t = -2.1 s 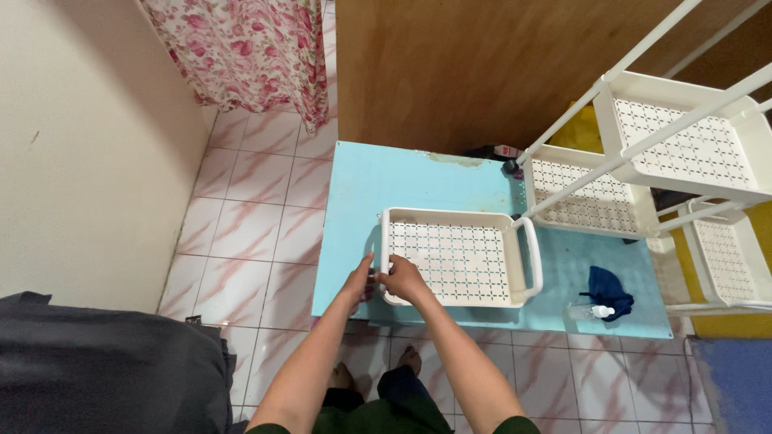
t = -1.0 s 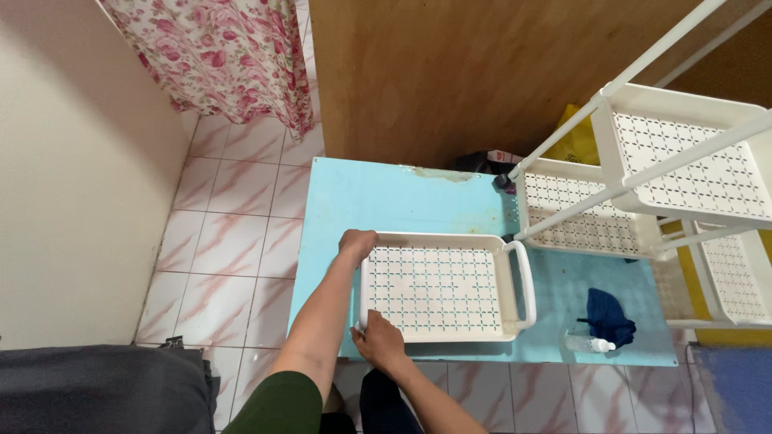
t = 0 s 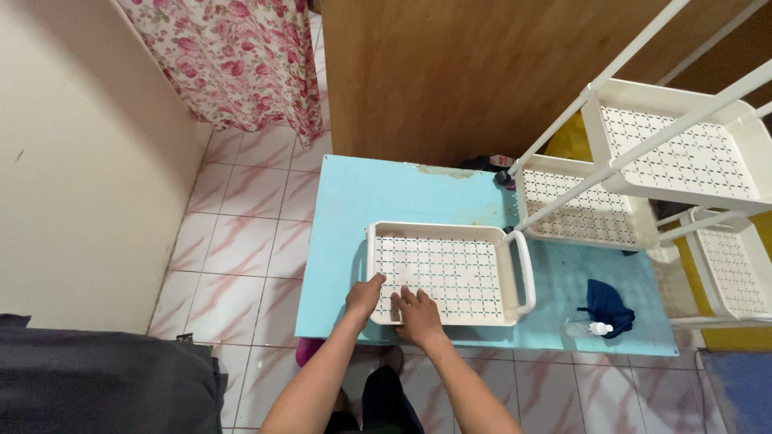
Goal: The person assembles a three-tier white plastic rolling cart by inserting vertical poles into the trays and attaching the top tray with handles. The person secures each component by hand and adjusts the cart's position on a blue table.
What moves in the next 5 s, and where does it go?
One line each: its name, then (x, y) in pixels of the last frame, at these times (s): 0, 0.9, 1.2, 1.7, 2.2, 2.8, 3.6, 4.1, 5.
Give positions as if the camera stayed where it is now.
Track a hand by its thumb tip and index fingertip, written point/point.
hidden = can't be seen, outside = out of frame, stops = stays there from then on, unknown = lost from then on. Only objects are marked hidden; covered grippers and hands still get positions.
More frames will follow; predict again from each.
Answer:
white perforated tray with two handles: (442, 276) (439, 276) (442, 277) (441, 274) (447, 273) (477, 283) (554, 207) outside outside
left hand: (382, 277)/(375, 292) (378, 282)/(364, 285) (381, 281)/(356, 279) (378, 296)/(358, 275) (375, 303)/(371, 292) (382, 332)/(378, 311) (386, 274)/(375, 236) (659, 113)/(675, 65) outside
right hand: (399, 332)/(394, 294) (394, 334)/(396, 294) (457, 306)/(473, 283) (522, 306)/(535, 285) (524, 302)/(526, 290) (585, 327)/(583, 319) (720, 282)/(727, 246) outside outside

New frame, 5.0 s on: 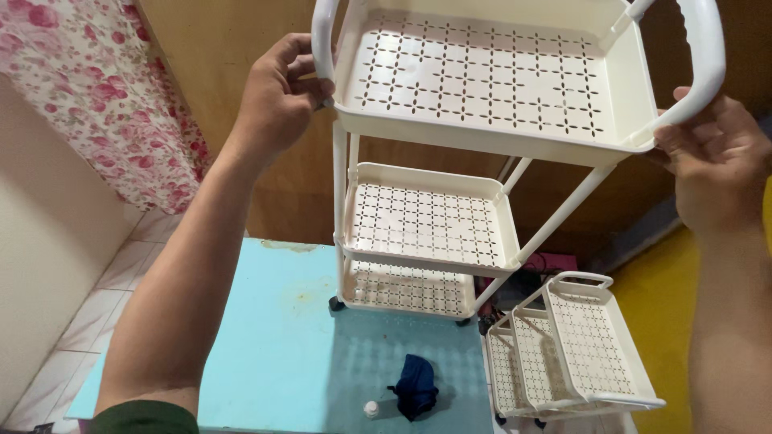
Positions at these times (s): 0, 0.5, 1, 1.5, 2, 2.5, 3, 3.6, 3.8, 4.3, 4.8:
white perforated tray with two handles: (485, 75) (479, 104) (477, 108) (481, 105) (473, 105) (470, 115) (471, 118) (468, 107) (467, 106) (456, 105) (422, 103)
white wheeled cart frame with two trays and poles: (427, 222) (427, 222) (427, 222) (427, 222) (427, 222) (427, 222) (427, 222) (423, 219) (423, 218) (417, 219) (391, 223)
left hand: (324, 84)/(331, 50) (331, 104)/(337, 71) (333, 112)/(339, 79) (333, 122)/(337, 97) (329, 124)/(329, 91) (328, 128)/(325, 93) (326, 135)/(322, 102) (337, 220)/(325, 188) (343, 250)/(327, 225) (338, 243)/(339, 241) (299, 253)/(303, 249)
right hand: (662, 128)/(679, 95) (648, 142)/(655, 111) (640, 159)/(649, 131) (641, 156)/(644, 133) (643, 152)/(647, 131) (645, 158)/(651, 130) (650, 161)/(655, 133) (589, 241)/(590, 211) (528, 280)/(530, 258) (507, 265)/(500, 263) (483, 272)/(476, 271)

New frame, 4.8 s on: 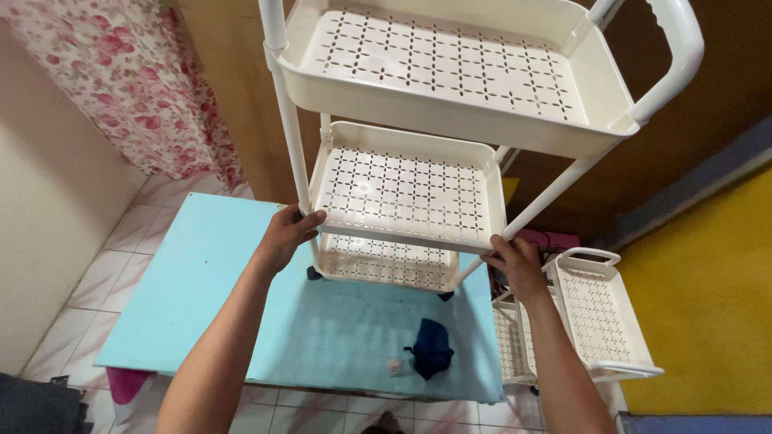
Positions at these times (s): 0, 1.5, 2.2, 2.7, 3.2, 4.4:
white perforated tray with two handles: (449, 66) (358, 114) (357, 124) (281, 145) (277, 136) (237, 136)
white wheeled cart frame with two trays and poles: (408, 189) (330, 242) (324, 250) (255, 285) (254, 265) (217, 260)
left hand: (320, 212)/(322, 211) (230, 268)/(238, 264) (234, 274)/(187, 237) (98, 171)/(32, 140) (105, 139)/(98, 93) (75, 123)/(136, 94)
right hand: (497, 237)/(489, 238) (422, 292)/(418, 288) (431, 298)/(437, 281) (538, 246)/(525, 205) (206, 230)/(193, 171) (138, 188)/(100, 138)

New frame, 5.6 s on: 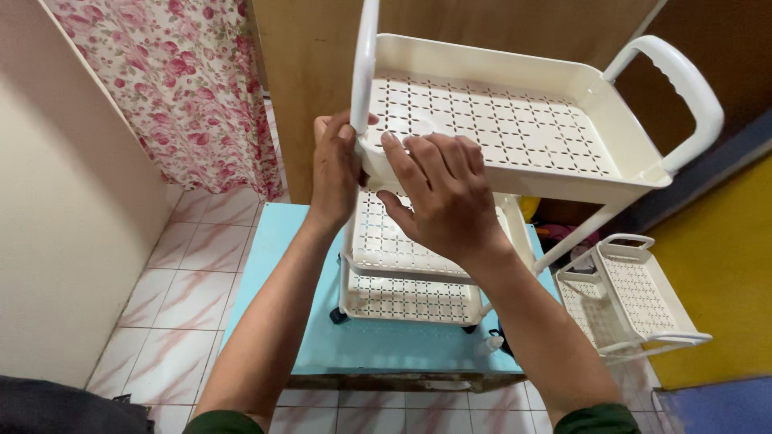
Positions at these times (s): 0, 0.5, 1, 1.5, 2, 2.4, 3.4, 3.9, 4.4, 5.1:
white perforated tray with two handles: (497, 123) (501, 130) (486, 116) (481, 116) (489, 118) (487, 118) (460, 119) (423, 124) (432, 119) (449, 115)
white wheeled cart frame with two trays and poles: (428, 239) (465, 248) (475, 244) (487, 242) (493, 233) (492, 228) (456, 238) (423, 241) (427, 241) (420, 244)
left hand: (343, 130)/(371, 122) (355, 151)/(330, 128) (641, 215)/(660, 133) (729, 91)/(669, 43) (714, 109)/(675, 55) (712, 108)/(675, 54) (633, 272)/(617, 245) (572, 263)/(557, 236) (546, 277)/(534, 257) (383, 292)/(384, 264)
right hand: (386, 190)/(389, 138) (738, 178)/(698, 164) (725, 134)/(592, 139) (659, 148)/(619, 165) (642, 158)/(616, 165) (632, 160)/(617, 159) (593, 153)/(572, 148) (529, 146)/(517, 139) (530, 174)/(530, 160) (498, 252)/(507, 248)

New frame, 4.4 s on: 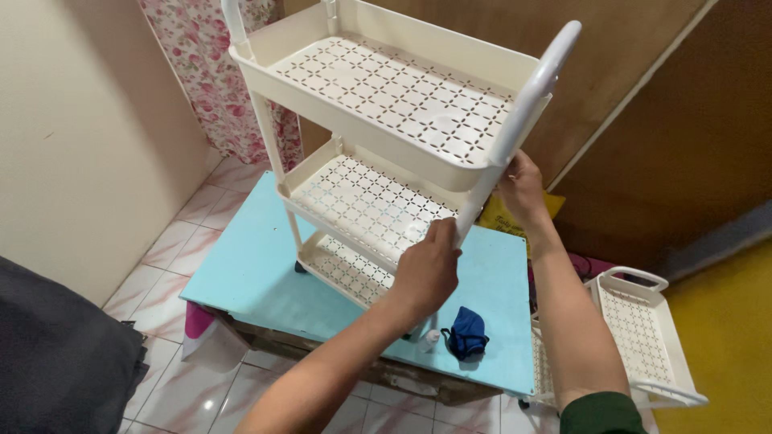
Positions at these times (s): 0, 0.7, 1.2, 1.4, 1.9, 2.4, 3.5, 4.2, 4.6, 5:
white perforated tray with two handles: (388, 94) (383, 83) (370, 98) (370, 100) (347, 96) (357, 94) (354, 88) (355, 82) (350, 88) (362, 96)
white wheeled cart frame with two trays and poles: (372, 207) (358, 204) (346, 215) (345, 217) (316, 225) (328, 219) (331, 216) stops
left hand: (459, 253)/(449, 231) (306, 232)/(309, 206) (284, 233)/(288, 206) (286, 230)/(282, 194) (410, 206)/(377, 130) (418, 201)/(395, 158) (402, 192)/(402, 152) (418, 188)/(406, 152) (380, 210)/(375, 142) (279, 108)/(287, 103)
right hand: (491, 169)/(494, 156) (420, 222)/(431, 221) (390, 245)/(406, 243) (388, 248)/(406, 245) (377, 247)/(396, 221) (379, 242)/(397, 223) (404, 184)/(434, 147) (416, 182)/(439, 151) (418, 185)/(445, 151) (439, 158)/(452, 153)

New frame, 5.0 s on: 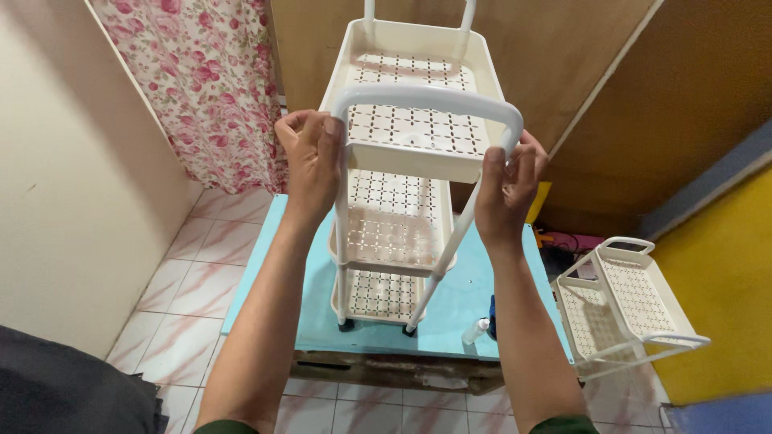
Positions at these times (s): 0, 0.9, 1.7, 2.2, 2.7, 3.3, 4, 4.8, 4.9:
white perforated tray with two handles: (413, 104) (406, 93) (402, 102) (399, 109) (407, 103) (430, 102) (448, 110) (412, 96) (415, 95)
white wheeled cart frame with two trays and poles: (391, 219) (384, 213) (380, 223) (382, 229) (396, 221) (416, 224) (448, 223) (403, 211) (403, 211)
left hand: (336, 124)/(336, 119) (356, 137)/(334, 127) (350, 139)/(321, 118) (347, 145)/(320, 129) (392, 202)/(329, 181) (486, 181)/(508, 138) (455, 211)/(480, 168) (323, 166)/(336, 131) (313, 161)/(326, 122)
right hand: (492, 152)/(499, 147) (493, 155)/(504, 159) (483, 153)/(491, 162) (480, 154)/(490, 168) (508, 167)/(509, 130) (524, 153)/(526, 128) (519, 150)/(519, 135) (532, 142)/(548, 113) (529, 145)/(544, 117)

